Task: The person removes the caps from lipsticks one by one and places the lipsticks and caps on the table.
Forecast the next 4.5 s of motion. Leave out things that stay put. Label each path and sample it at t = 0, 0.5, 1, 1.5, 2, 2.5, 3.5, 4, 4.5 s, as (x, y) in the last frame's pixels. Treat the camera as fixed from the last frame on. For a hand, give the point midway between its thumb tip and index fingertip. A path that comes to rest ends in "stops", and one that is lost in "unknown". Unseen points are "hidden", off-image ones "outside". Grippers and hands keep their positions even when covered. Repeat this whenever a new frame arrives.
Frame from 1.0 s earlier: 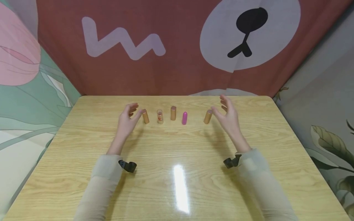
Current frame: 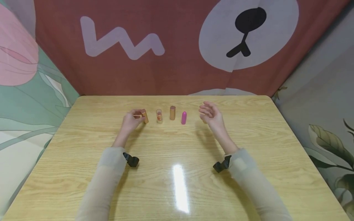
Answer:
rose gold lipstick tube: (145, 120) (146, 121) (146, 123) (151, 125) (160, 129) (165, 131) (170, 129) (170, 128) (171, 125)
rose gold lipstick cap: (144, 114) (143, 114) (144, 114) (153, 116) (164, 119) (170, 122) (176, 119) (175, 119) (180, 111)
left hand: (144, 114) (144, 115) (145, 115) (155, 117) (165, 120) (170, 125) (174, 124) (174, 123) (173, 121)
right hand: (204, 109) (195, 110) (183, 112) (174, 116) (170, 119) (172, 121) (177, 117) (177, 116) (182, 110)

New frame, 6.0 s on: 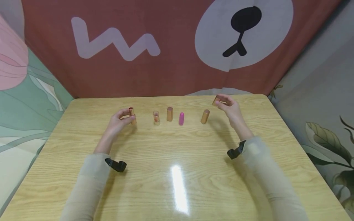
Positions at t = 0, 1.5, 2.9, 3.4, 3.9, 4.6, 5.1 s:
rose gold lipstick cap: (216, 101) (240, 115) stops
left hand: (135, 113) (135, 118) (127, 108) (146, 109) (154, 112) (157, 115) (159, 118)
right hand: (218, 99) (241, 113) (256, 101) (233, 94) (209, 99) (192, 100) (187, 100)

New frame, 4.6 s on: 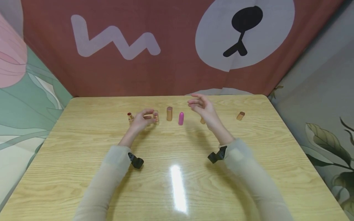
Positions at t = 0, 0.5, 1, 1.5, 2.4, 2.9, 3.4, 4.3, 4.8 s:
shiny gold lipstick tube: (157, 122) (157, 122) (158, 124) (153, 125) (159, 128) (161, 129) (164, 127) (168, 126) (168, 123)
clear lipstick cap with red print: (156, 115) (156, 115) (156, 114) (154, 115) (161, 119) (164, 121) (167, 121) (173, 118) (177, 112)
left hand: (156, 114) (159, 117) (159, 117) (157, 117) (163, 120) (165, 124) (168, 124) stops
right hand: (192, 100) (187, 100) (180, 105) (172, 113) (166, 117) (167, 118) (169, 119) (175, 115) (181, 110)

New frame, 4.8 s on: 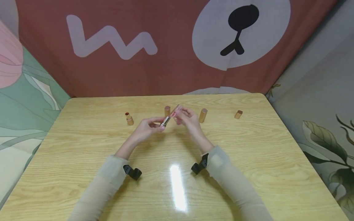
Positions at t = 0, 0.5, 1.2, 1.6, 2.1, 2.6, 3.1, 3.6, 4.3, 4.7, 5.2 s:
shiny gold lipstick tube: (165, 122) (154, 114) (133, 107) (126, 107) (116, 108) (114, 114) (114, 119) (115, 121) stops
clear lipstick cap with red print: (175, 111) (180, 107) (196, 101) (207, 100) (218, 102) (225, 107) (225, 114) (226, 116) stops
left hand: (166, 123) (157, 114) (136, 105) (128, 105) (118, 106) (116, 111) (115, 116) (117, 119) (118, 121) (118, 122) (115, 120)
right hand: (179, 110) (185, 104) (196, 98) (207, 97) (219, 98) (225, 103) (226, 111) (227, 115) (227, 117) (227, 116) (229, 114)

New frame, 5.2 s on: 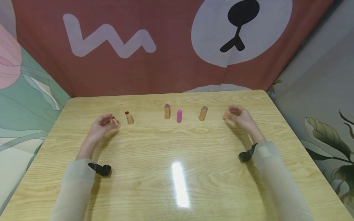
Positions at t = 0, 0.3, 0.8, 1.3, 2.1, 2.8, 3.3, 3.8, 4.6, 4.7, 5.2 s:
copper lipstick tube: (168, 116) (168, 116) (168, 116) (168, 116) (168, 116) (168, 116) (168, 116) (167, 118) (164, 121) (163, 122) (160, 124)
copper lipstick cap: (168, 109) (168, 109) (168, 109) (168, 109) (168, 109) (168, 109) (168, 110) (167, 110) (163, 110) (163, 111) (160, 113)
left hand: (115, 119) (110, 113) (114, 105) (134, 106) (157, 110) (165, 110) (169, 110) (168, 111) (165, 111) (164, 111) (162, 113)
right hand: (230, 111) (233, 106) (233, 97) (220, 97) (202, 100) (194, 100) (192, 98) (188, 99) (177, 105) (175, 106) (170, 110)

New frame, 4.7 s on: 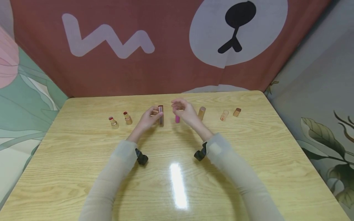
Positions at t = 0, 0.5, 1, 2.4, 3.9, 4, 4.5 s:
copper lipstick cap: (161, 111) (158, 114) (159, 115) (167, 113) (170, 111) (170, 111) (174, 107)
left hand: (163, 112) (161, 113) (161, 116) (168, 116) (169, 117) stops
right hand: (174, 106) (168, 110) (166, 114) (168, 110) (172, 110) (172, 109) (176, 105)

